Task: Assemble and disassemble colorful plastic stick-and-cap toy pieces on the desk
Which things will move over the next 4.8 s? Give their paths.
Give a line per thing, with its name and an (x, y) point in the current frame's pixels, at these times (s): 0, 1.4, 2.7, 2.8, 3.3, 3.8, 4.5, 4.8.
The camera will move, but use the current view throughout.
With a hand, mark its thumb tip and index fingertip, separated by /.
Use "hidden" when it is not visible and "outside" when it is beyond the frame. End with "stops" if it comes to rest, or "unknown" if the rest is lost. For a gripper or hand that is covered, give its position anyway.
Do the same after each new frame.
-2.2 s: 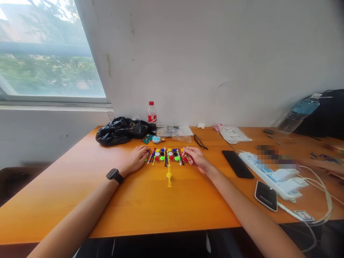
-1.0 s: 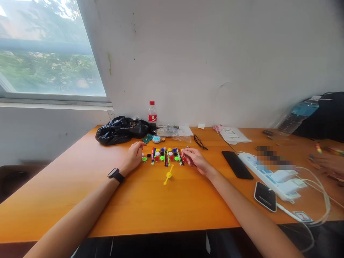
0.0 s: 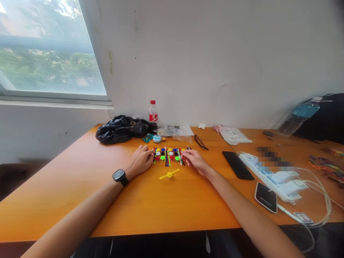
yellow stick-and-cap spinner: (169, 175) (169, 175) (170, 175) (170, 176) (165, 173) (161, 175) stops
blue plastic stick: hidden (180, 154) (177, 149) (176, 148) (177, 150) stops
left hand: (154, 155)/(155, 155) (153, 155)/(150, 160) (174, 186)/(175, 174) (172, 187)/(173, 177) (162, 170)/(166, 162) (154, 157)/(150, 156) (156, 163)/(152, 160) (155, 165)/(153, 160)
right hand: (181, 152)/(182, 159) (179, 152)/(181, 160) (181, 151)/(178, 150) (181, 152)/(178, 150) (181, 152)/(179, 152) stops

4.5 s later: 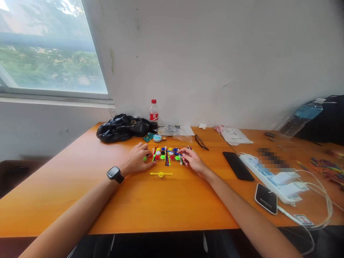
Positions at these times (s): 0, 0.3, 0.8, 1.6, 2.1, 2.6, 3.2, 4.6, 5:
left hand: (157, 162)/(152, 159) (155, 164)/(153, 159) (152, 165)/(149, 162) (154, 166)/(154, 159) (156, 165)/(157, 155) (157, 165)/(156, 155) (158, 163)/(155, 158) (142, 145)/(146, 146) (161, 171)/(160, 168)

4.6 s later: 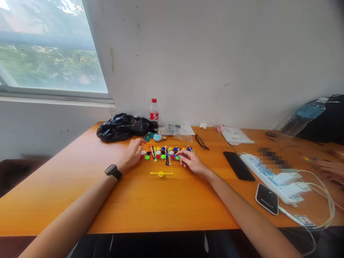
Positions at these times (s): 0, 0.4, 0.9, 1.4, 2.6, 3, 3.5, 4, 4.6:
yellow stick-and-cap spinner: (161, 174) (161, 174) (160, 166) (159, 164) stops
blue plastic stick: (175, 156) (177, 155) (176, 157) (178, 155) (169, 162) (169, 163) (168, 166) (169, 165) (167, 161)
left hand: (142, 145)/(146, 146) (161, 170)/(160, 167) (161, 169)/(161, 167) (160, 158)/(166, 155) (169, 165)/(170, 159) (167, 165)/(171, 161) (167, 164)/(173, 162) (168, 163)/(168, 162) (165, 161)/(165, 158)
right hand: (178, 157)/(176, 157) (179, 157)/(178, 158) (178, 159)/(178, 158) (177, 156)/(179, 159) (173, 164)/(170, 164) (173, 165)/(170, 165) (177, 162)/(170, 162) (177, 176)/(175, 155) (182, 157)/(181, 166)

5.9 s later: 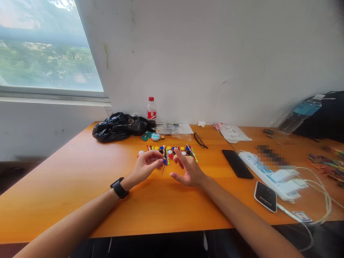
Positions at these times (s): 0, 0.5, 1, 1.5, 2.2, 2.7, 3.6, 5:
yellow stick-and-cap spinner: (154, 166) (154, 166) (154, 166) (154, 166) (157, 167) (167, 173) (168, 168) (169, 167)
blue plastic stick: (164, 165) (164, 162) (169, 165) (173, 164) (174, 171) (173, 172) (170, 165) hidden
blue plastic cap: (164, 162) (164, 160) (168, 163) (172, 162) (174, 170) (174, 170) (169, 164) hidden
left hand: (165, 160)/(163, 158) (164, 158)/(163, 156) (167, 163)/(166, 161) (163, 164)/(164, 156) (160, 167)/(162, 166) (163, 173)/(167, 173) (167, 170)/(166, 171) (151, 151)/(152, 152)
right hand: (171, 173)/(170, 159) (175, 162)/(179, 174) (170, 167)/(170, 163) (170, 164)/(175, 167) (170, 171)/(179, 174) (171, 172)/(179, 175) (170, 169)/(171, 166) (172, 167)/(172, 168)

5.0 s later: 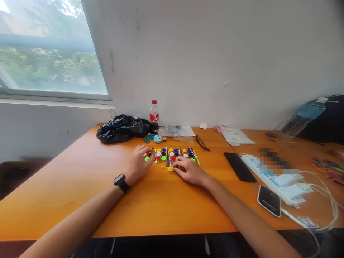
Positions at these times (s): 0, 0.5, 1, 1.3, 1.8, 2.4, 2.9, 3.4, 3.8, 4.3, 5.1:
left hand: (154, 152)/(154, 154) (143, 149)/(148, 148) (148, 152)/(150, 153) (144, 150)/(148, 151) (141, 146)/(144, 147) (151, 151)/(145, 159) (152, 152)/(147, 161) (165, 161)/(157, 168) (171, 168)/(162, 176) (165, 159)/(159, 168) (154, 157)/(155, 158)

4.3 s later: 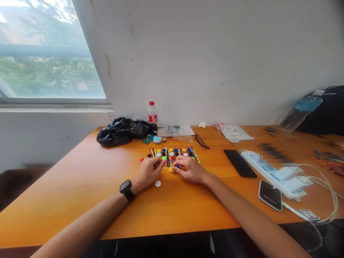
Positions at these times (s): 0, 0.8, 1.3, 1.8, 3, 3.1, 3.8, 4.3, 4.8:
white plastic cap: (158, 183) (158, 183) (158, 183) (158, 183) (158, 185) (160, 184) (166, 183) stops
white plastic stick: (152, 153) hidden hidden (150, 148) (176, 155) (176, 155) (172, 170) (167, 173) (168, 180)
left hand: (165, 160)/(160, 169) (154, 158)/(155, 159) (153, 156)/(154, 158) (150, 153)/(152, 154) (162, 188)/(166, 183) (163, 187)/(168, 184) (172, 179)/(170, 173) (167, 175)/(166, 177) (166, 182)/(165, 184)
right hand: (173, 168)/(174, 170) (173, 169)/(174, 171) (173, 169)/(174, 171) (173, 169)/(174, 171) (180, 157)/(173, 156) (180, 158)/(173, 155) (175, 166)/(169, 159) (173, 170)/(170, 165) (176, 163)/(175, 167)

